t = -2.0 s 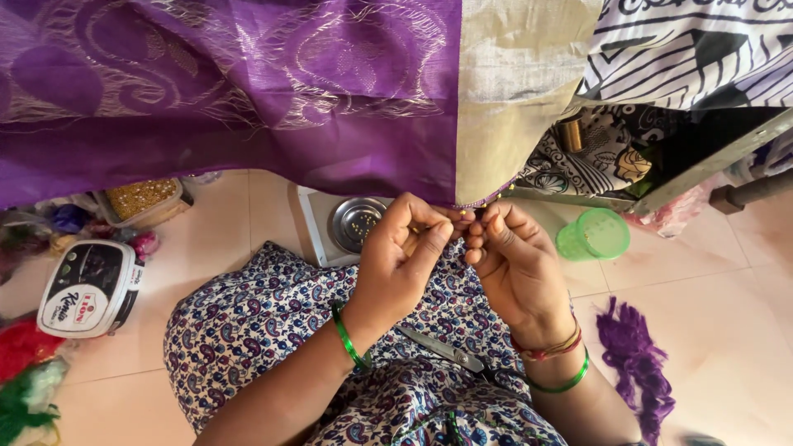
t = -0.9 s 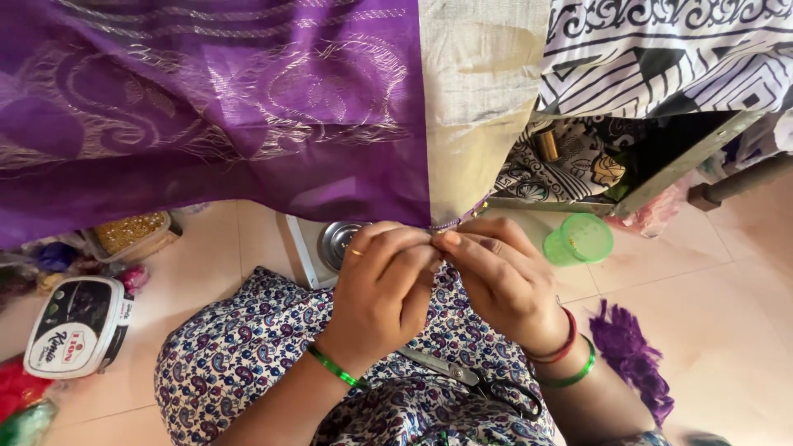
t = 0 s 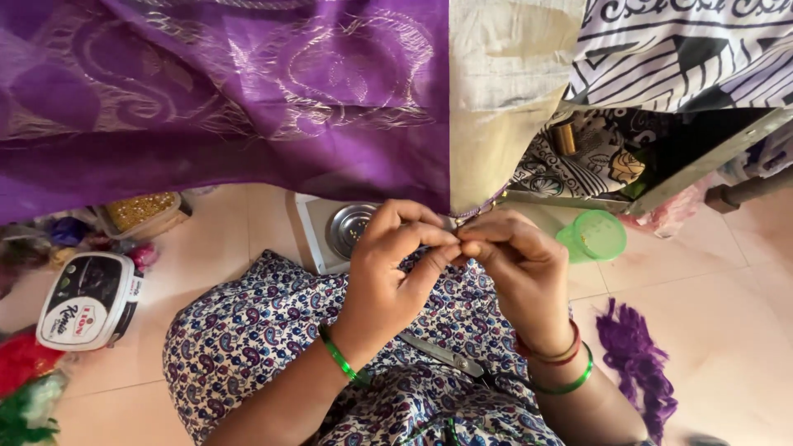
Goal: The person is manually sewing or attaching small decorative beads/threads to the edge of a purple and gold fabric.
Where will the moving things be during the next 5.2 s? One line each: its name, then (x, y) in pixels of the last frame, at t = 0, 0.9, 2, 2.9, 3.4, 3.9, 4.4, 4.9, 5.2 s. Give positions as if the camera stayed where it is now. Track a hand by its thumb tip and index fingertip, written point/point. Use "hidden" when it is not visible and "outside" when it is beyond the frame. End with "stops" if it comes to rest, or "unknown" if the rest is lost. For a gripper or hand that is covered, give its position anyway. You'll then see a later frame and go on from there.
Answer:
purple and gold fabric: (291, 99) (319, 77) (307, 79) stops
black-handled scissors: (465, 364) (465, 364) (527, 294) (476, 378) (464, 369) stops
needle with purple thread: (458, 238) (441, 201) (433, 203) hidden hidden hidden hidden hidden hidden
left hand: (455, 247)/(447, 241) (436, 202)/(437, 205) (432, 214)/(430, 214) (457, 262)/(450, 259) (258, 241)/(255, 236) (117, 361)/(110, 360) (356, 231)/(360, 231) (374, 224)/(372, 209) (399, 261)/(399, 253)
right hand: (464, 250)/(465, 237) (478, 350)/(472, 342) (521, 352)/(554, 335) (520, 387)/(511, 369) (471, 316)/(466, 313) (492, 287)/(493, 283) (434, 329)/(422, 317) (431, 307)/(425, 295) (433, 292)/(430, 262)

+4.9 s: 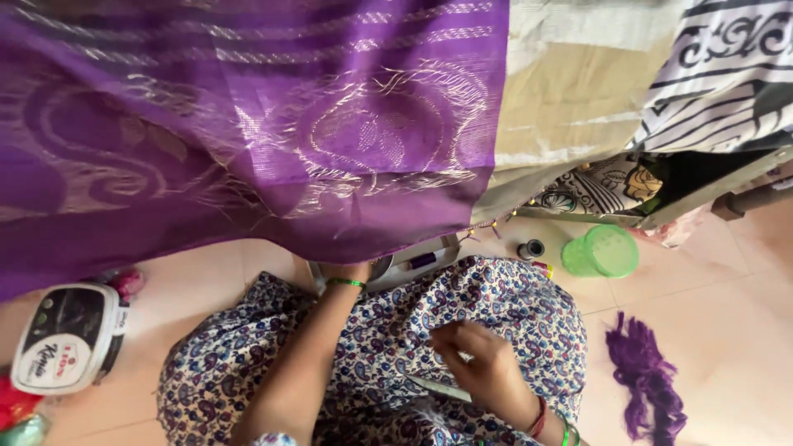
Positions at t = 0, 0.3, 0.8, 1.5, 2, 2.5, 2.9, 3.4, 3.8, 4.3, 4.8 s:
needle with purple thread: hidden hidden (424, 339) (427, 344) (427, 346) (429, 343) (428, 347) (432, 344) (432, 344) (433, 346) (451, 301)
left hand: (373, 240)/(370, 225) (403, 287)/(403, 279) (410, 335)/(410, 325) (412, 337)/(412, 327) (413, 341)/(412, 331) (416, 340)/(414, 329) (416, 341)/(414, 333) (416, 341)/(417, 328) (415, 340)/(415, 329) (415, 343)/(417, 331) (436, 368)/(435, 364)
right hand: (441, 346)/(435, 333) (444, 332)/(440, 298) (437, 355)/(435, 340) (444, 356)/(438, 347) (442, 358)/(438, 349) (445, 352)/(440, 346) (445, 358)/(439, 351) (445, 359)/(441, 349) (446, 358)/(441, 347) (448, 359)/(440, 346) (446, 372)/(440, 352)

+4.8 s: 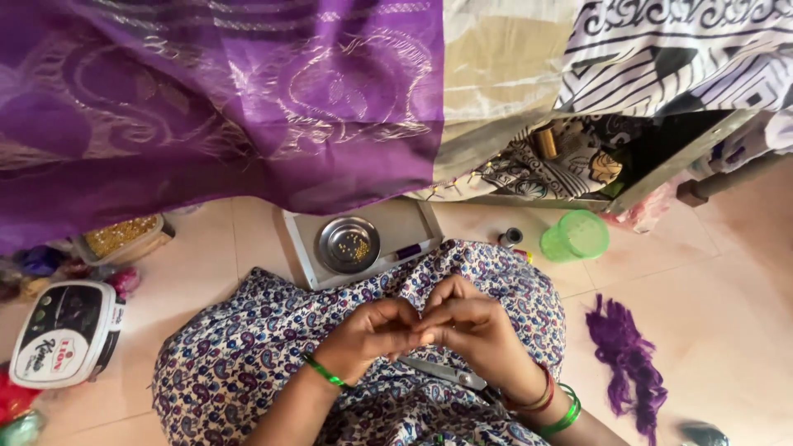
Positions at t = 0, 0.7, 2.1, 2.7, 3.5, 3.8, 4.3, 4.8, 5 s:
purple and gold fabric: (279, 102) (254, 98) (256, 117) (271, 98) (288, 98) (287, 98) (282, 103) (279, 109) (272, 113)
needle with purple thread: (428, 274) (448, 223) (431, 231) (447, 218) (460, 249) (467, 252) (472, 242) (484, 248) (492, 245)
left hand: (417, 337)/(416, 334) (403, 207)/(394, 242) (419, 228)/(420, 245) (418, 224)/(410, 247) (421, 222)/(421, 233) (422, 216)/(428, 217) (431, 224)/(432, 216) (427, 215)/(431, 211) (426, 212)/(433, 210)
right hand: (424, 336)/(419, 318) (467, 214)/(458, 207) (431, 233)/(433, 227) (461, 222)/(462, 204) (484, 284)/(486, 280) (508, 293)/(509, 292) (514, 291)/(517, 290) (557, 299)/(556, 300) (565, 300)/(566, 302)

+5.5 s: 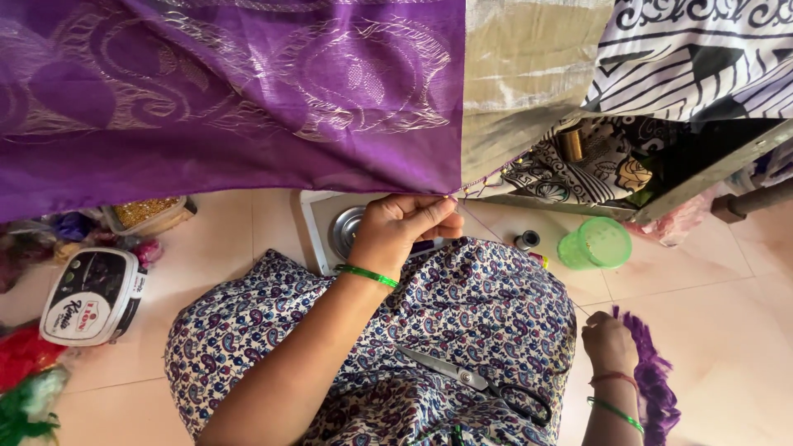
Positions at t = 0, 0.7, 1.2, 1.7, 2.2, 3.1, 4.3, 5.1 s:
needle with purple thread: (511, 248) (512, 249) (471, 230) (440, 254) (437, 258) (424, 247) (430, 251) (426, 258)
left hand: (444, 204)/(452, 208) (442, 205)/(447, 203) (429, 242)/(430, 241) (426, 292)/(421, 288) (426, 294)/(424, 292) (434, 298)/(427, 294) (424, 282)/(425, 286) (423, 287)/(427, 291)
right hand: (585, 327)/(589, 321) (608, 333)/(611, 335) (543, 295)/(537, 274) (465, 276)/(444, 263) (470, 279)/(442, 262) (461, 286)/(442, 275) (452, 285)/(442, 272) (506, 250)/(513, 242)

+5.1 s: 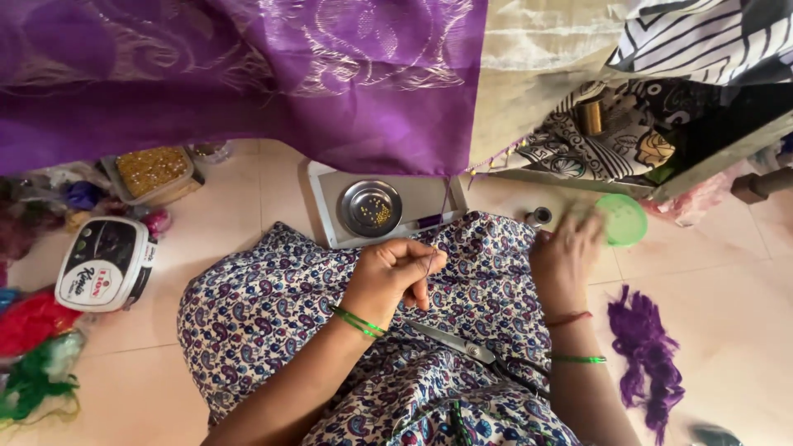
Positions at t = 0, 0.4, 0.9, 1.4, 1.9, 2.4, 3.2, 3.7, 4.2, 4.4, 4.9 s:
purple and gold fabric: (310, 74) (310, 74) (327, 33) (319, 44) (333, 50) (312, 55) (298, 59) (305, 62) (309, 69) stops
needle with purple thread: (440, 229) (439, 226) (450, 222) (465, 196) (489, 187) (476, 212) (473, 203) (448, 212) (455, 217) (463, 218) (469, 219)
small gold bead: hidden hidden (467, 180) (463, 192) hidden hidden hidden (476, 210) stops
left hand: (436, 258)/(440, 263) (430, 269)/(433, 259) (436, 280)/(436, 264) (452, 203)/(451, 199) (470, 211)/(485, 186) (464, 225)/(459, 216) (437, 223)/(433, 225) (426, 217)/(431, 221) (447, 227)/(446, 217) (452, 233)/(454, 224) (445, 219)/(455, 209)
right hand: (520, 225)/(528, 216) (438, 265)/(435, 257) (462, 195)/(466, 189) (483, 197)/(481, 189) (505, 219)/(499, 195) (496, 199)/(492, 172) (503, 198)/(499, 173) (468, 219)/(468, 201) (460, 228)/(463, 204) (470, 228)/(474, 217) (509, 218)/(494, 214)

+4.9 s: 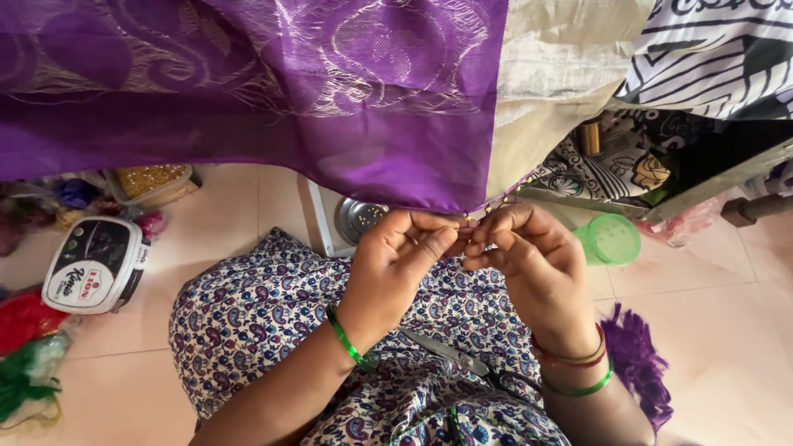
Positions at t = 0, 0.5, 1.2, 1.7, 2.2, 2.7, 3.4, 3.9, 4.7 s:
purple and gold fabric: (320, 87) (321, 95) (319, 89) (317, 89) (324, 92) (339, 82) (314, 92) stops
needle with purple thread: (471, 235) (481, 242) (476, 238) (479, 241) (485, 251) (483, 242) (468, 242) (470, 244) (458, 242)
left hand: (447, 234)/(457, 225) (471, 257)/(469, 248) (453, 253)/(449, 248) (445, 243)/(446, 237) (476, 270)/(476, 260) (474, 277)/(483, 256) (461, 259)/(456, 251) (464, 258)/(462, 245) (449, 249)/(446, 247)
right hand: (511, 235)/(496, 231) (485, 259)/(490, 249) (490, 262)/(497, 259) (507, 248)/(501, 243) (491, 269)/(496, 262) (507, 254)/(518, 252) (494, 237)/(493, 219) (476, 250)/(483, 237) (472, 241)/(488, 217)

